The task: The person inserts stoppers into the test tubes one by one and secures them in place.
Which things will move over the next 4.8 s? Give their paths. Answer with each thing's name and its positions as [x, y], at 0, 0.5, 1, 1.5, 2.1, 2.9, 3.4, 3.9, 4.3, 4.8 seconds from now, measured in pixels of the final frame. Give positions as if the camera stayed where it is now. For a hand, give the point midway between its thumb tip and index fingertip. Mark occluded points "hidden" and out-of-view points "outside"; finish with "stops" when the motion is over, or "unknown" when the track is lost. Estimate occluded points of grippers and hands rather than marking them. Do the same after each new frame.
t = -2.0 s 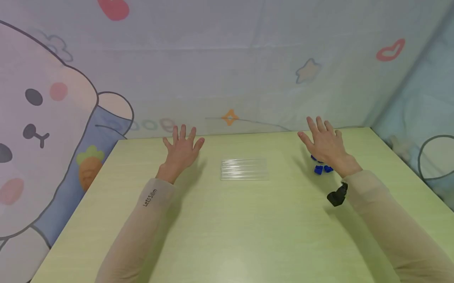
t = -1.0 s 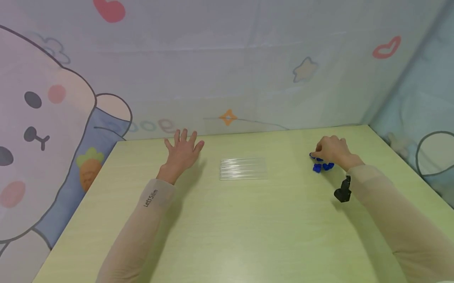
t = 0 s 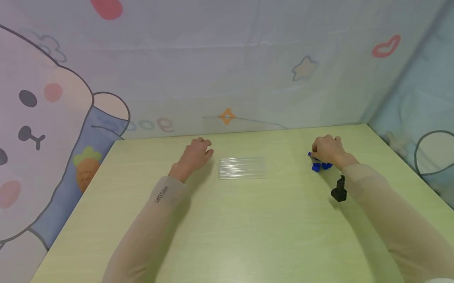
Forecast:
clear test tube: [241, 159] [241, 159] [241, 159] [241, 159] [242, 157] [240, 153] [237, 146] [233, 142] stops
left hand: [212, 147] [221, 150] [230, 155] [234, 156] [234, 156] [235, 152] [231, 146] [227, 142] stops

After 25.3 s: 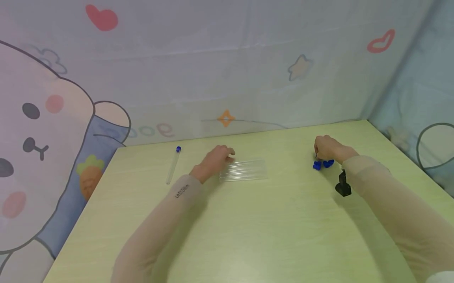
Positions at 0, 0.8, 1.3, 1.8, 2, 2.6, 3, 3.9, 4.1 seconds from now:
clear test tube: [242, 162] [242, 161] [243, 159] [242, 153] [240, 152] stops
blue stopper: hidden hidden hidden hidden hidden [317, 144] [310, 143] [297, 141] [294, 141]
right hand: [311, 156] [311, 155] [311, 155] [312, 155] [311, 152] [307, 146] [304, 145] [291, 141] [289, 142]

